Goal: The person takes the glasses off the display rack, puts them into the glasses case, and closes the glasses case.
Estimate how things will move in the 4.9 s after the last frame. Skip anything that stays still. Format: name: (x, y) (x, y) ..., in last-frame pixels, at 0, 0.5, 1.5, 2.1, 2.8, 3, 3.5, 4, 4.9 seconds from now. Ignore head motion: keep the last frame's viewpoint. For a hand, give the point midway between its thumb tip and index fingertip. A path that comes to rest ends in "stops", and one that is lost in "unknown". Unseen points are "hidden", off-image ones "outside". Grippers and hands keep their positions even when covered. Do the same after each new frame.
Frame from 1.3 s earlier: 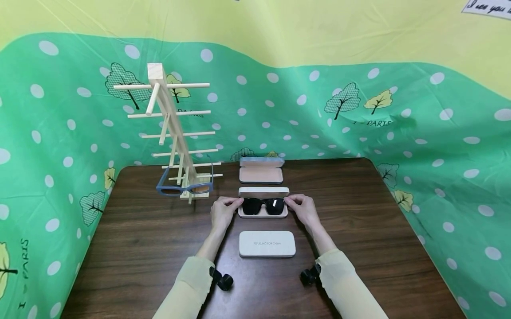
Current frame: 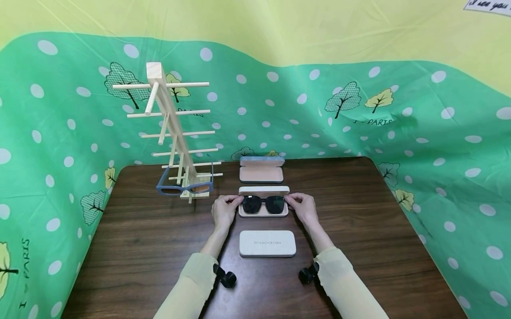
right hand: (294, 198) (294, 198) (293, 199) (294, 199) (294, 200) (295, 199) (298, 187) (293, 188) (291, 194)

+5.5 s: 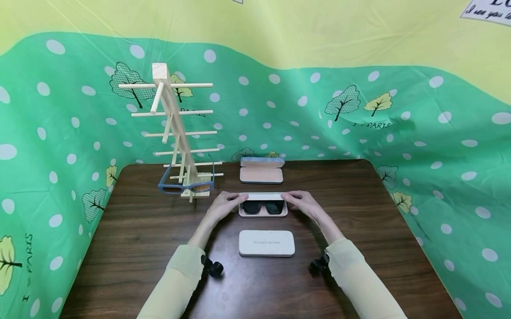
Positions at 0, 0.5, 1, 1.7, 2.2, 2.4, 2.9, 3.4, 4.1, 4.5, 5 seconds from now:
left hand: (252, 196) (250, 196) (251, 197) (250, 198) (250, 199) (250, 199) (249, 202) (250, 204) (248, 200) (244, 197) (241, 197)
right hand: (291, 195) (292, 196) (292, 198) (292, 199) (291, 200) (291, 200) (290, 202) (289, 206) (292, 199) (293, 191) (290, 182)

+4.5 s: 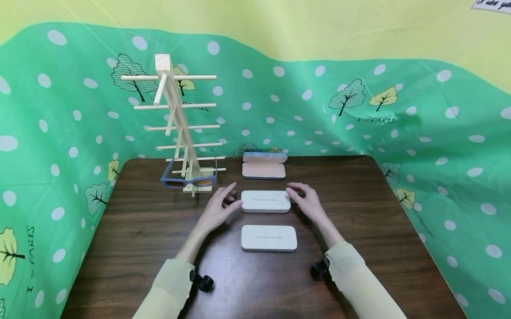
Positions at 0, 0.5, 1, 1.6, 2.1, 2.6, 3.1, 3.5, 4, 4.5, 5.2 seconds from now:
left hand: (246, 193) (244, 192) (234, 196) (210, 194) (193, 189) (175, 183) (163, 177) (158, 178) (166, 181) (169, 182) (170, 186)
right hand: (296, 187) (293, 178) (282, 176) (270, 176) (258, 173) (245, 176) (231, 175) (226, 176) stops

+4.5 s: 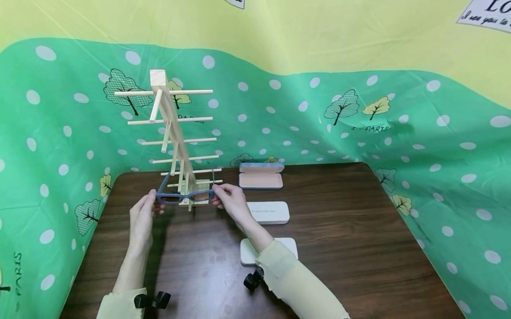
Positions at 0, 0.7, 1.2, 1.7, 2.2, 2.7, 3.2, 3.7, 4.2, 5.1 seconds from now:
blue-framed glasses: (185, 196) (188, 201) (193, 207) (199, 211) (202, 214) (212, 212) (222, 209) (233, 206) (242, 201) (249, 199)
left hand: (164, 195) (166, 200) (170, 208) (177, 215) (179, 218) (189, 215) (201, 207) (212, 201) (219, 190) (230, 190)
right hand: (218, 189) (222, 190) (227, 193) (232, 194) (235, 197) (244, 194) (255, 193) (265, 193) (275, 192) (283, 187)

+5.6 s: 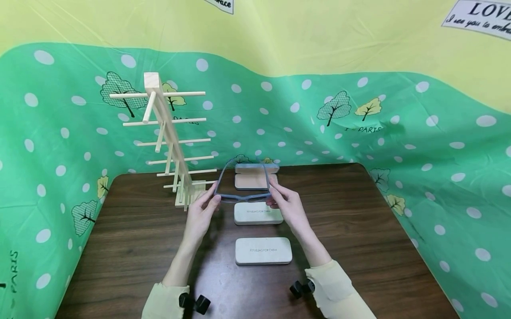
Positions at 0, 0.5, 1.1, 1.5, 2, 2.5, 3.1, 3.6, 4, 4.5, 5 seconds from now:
left hand: (225, 189) (226, 188) (232, 193) (232, 196) stops

